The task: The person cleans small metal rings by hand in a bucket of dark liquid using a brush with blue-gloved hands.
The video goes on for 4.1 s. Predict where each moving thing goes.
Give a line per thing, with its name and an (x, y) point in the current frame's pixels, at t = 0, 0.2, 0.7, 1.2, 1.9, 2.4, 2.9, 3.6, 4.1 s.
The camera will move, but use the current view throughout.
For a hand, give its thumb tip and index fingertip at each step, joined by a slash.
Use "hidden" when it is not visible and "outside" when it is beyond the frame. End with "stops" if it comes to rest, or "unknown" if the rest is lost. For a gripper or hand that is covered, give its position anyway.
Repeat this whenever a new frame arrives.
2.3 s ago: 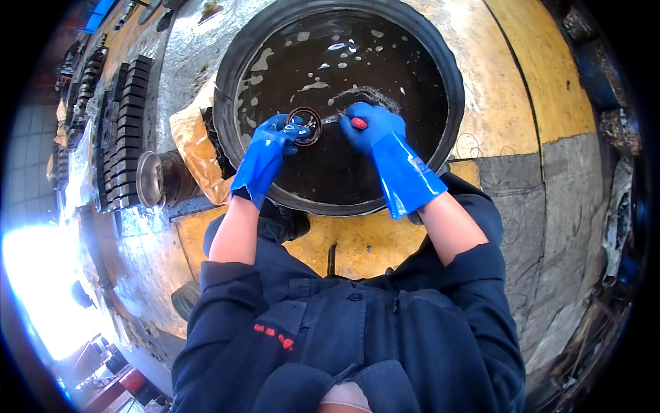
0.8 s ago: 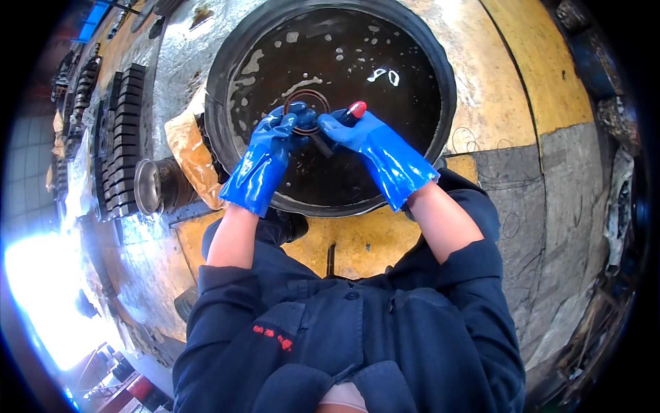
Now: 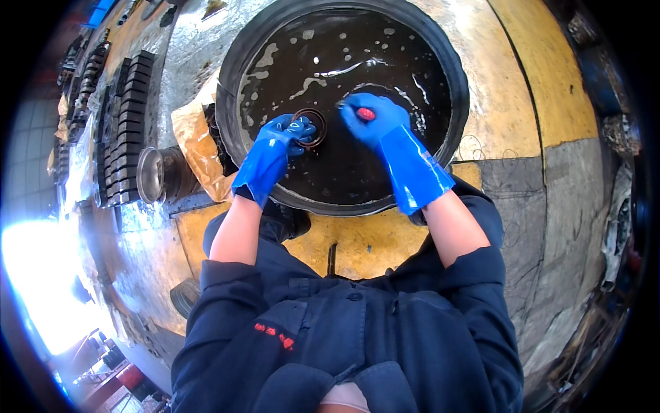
paintbrush with red-tipped black handle: (353, 109) (325, 133) (340, 110) (355, 121) (350, 123) (329, 132) (329, 137) (340, 116) (358, 123)
copper-brown metal rings: (308, 127) (303, 125) (310, 124) (305, 118) (317, 118) (308, 117) (310, 124) (314, 121) (304, 108)
left hand: (304, 121)/(309, 122) (309, 125)/(315, 124) (306, 118)/(310, 117) (304, 116)/(304, 112) (310, 121)/(310, 110) (302, 114)/(309, 114) (307, 117)/(311, 118) (311, 122)/(314, 119) (295, 109)/(299, 102)
right hand: (340, 115)/(342, 110) (315, 129)/(314, 124) (329, 109)/(331, 105) (347, 120)/(354, 126) (335, 118)/(332, 131) (318, 133)/(321, 128) (325, 135)/(332, 132) (330, 117)/(331, 110) (340, 118)/(345, 128)

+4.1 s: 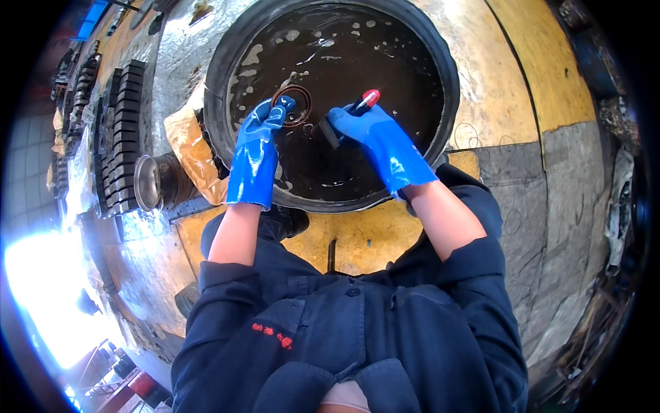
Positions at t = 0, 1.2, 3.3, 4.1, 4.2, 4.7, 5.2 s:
paintbrush with red-tipped black handle: (348, 117) (320, 122) (323, 142) (345, 105) (338, 104) (336, 102) (347, 98)
copper-brown metal rings: (292, 105) (296, 121) (315, 123) (293, 113) (301, 113) stops
left hand: (283, 107)/(287, 100) (297, 118)/(304, 117) (305, 118)/(315, 122) (284, 123)/(293, 115) (293, 120)/(301, 116) (299, 125)/(299, 116) (297, 125)/(292, 111)
right hand: (329, 113)/(335, 123) (310, 118)/(312, 112) (331, 132)/(331, 127) (332, 108)/(329, 105) (325, 107)/(319, 104) (324, 88)/(324, 97) (349, 79)/(344, 85)

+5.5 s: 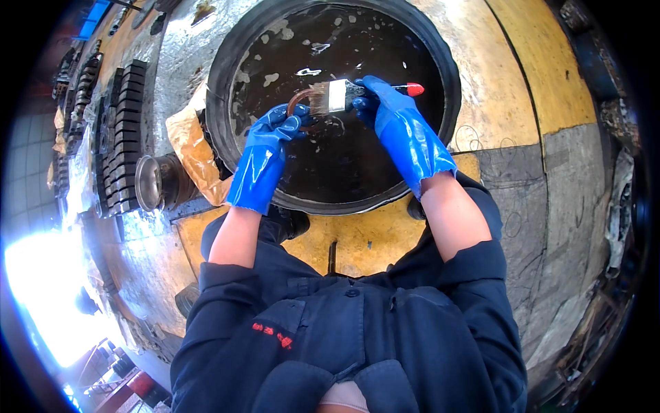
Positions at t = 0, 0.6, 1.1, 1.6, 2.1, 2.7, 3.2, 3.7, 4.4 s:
paintbrush with red-tipped black handle: (361, 93) (368, 136) (372, 164) (381, 157) (369, 162) (362, 163) (365, 163) (362, 141) (335, 121)
copper-brown metal rings: (305, 106) (294, 97) (248, 95) (196, 116) hidden hidden hidden hidden hidden
copper-brown metal rings: hidden hidden hidden hidden hidden hidden (305, 171) (297, 148) (307, 128)
left hand: (295, 117)/(299, 107) (280, 104)/(290, 97) (249, 97)/(254, 91) (196, 115)/(188, 108) (322, 141)/(316, 119) (298, 169)/(307, 146) (302, 165)/(312, 154) (299, 146)/(300, 133) (298, 128)/(299, 118)
right hand: (365, 78)/(359, 81) (351, 133)/(352, 130) (363, 161)/(363, 154) (367, 156)/(369, 150) (360, 160)/(364, 156) (356, 162)/(365, 161) (357, 163)/(365, 161) (354, 147)/(364, 148) (319, 123)/(320, 116)

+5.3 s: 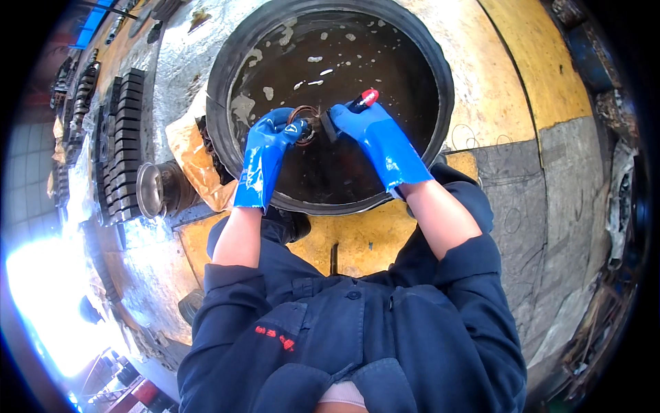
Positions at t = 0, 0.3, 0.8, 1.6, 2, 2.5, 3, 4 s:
paintbrush with red-tipped black handle: (344, 113) (343, 128) (337, 118) (333, 125) (345, 111) (329, 111) (341, 111) (314, 132)
right hand: (336, 111)/(337, 121) (339, 121)/(341, 132) (324, 122)/(326, 125) (330, 134)/(333, 130) (345, 114)/(350, 112) (320, 116)/(319, 112) (329, 107)/(332, 114) (309, 136)/(309, 128)

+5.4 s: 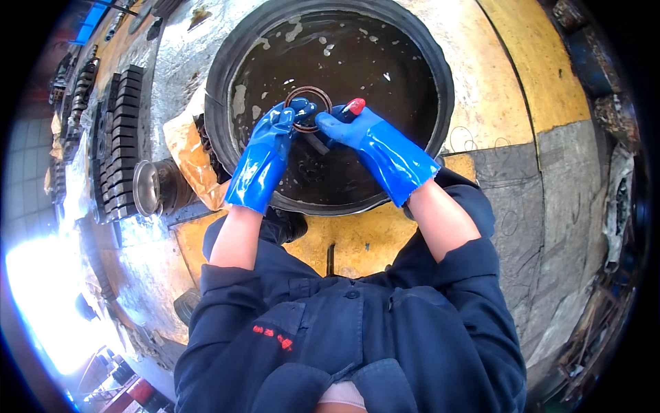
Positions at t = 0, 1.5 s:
copper-brown metal rings: (307, 109) (287, 116)
left hand: (292, 112)/(298, 104) (283, 114)/(285, 113)

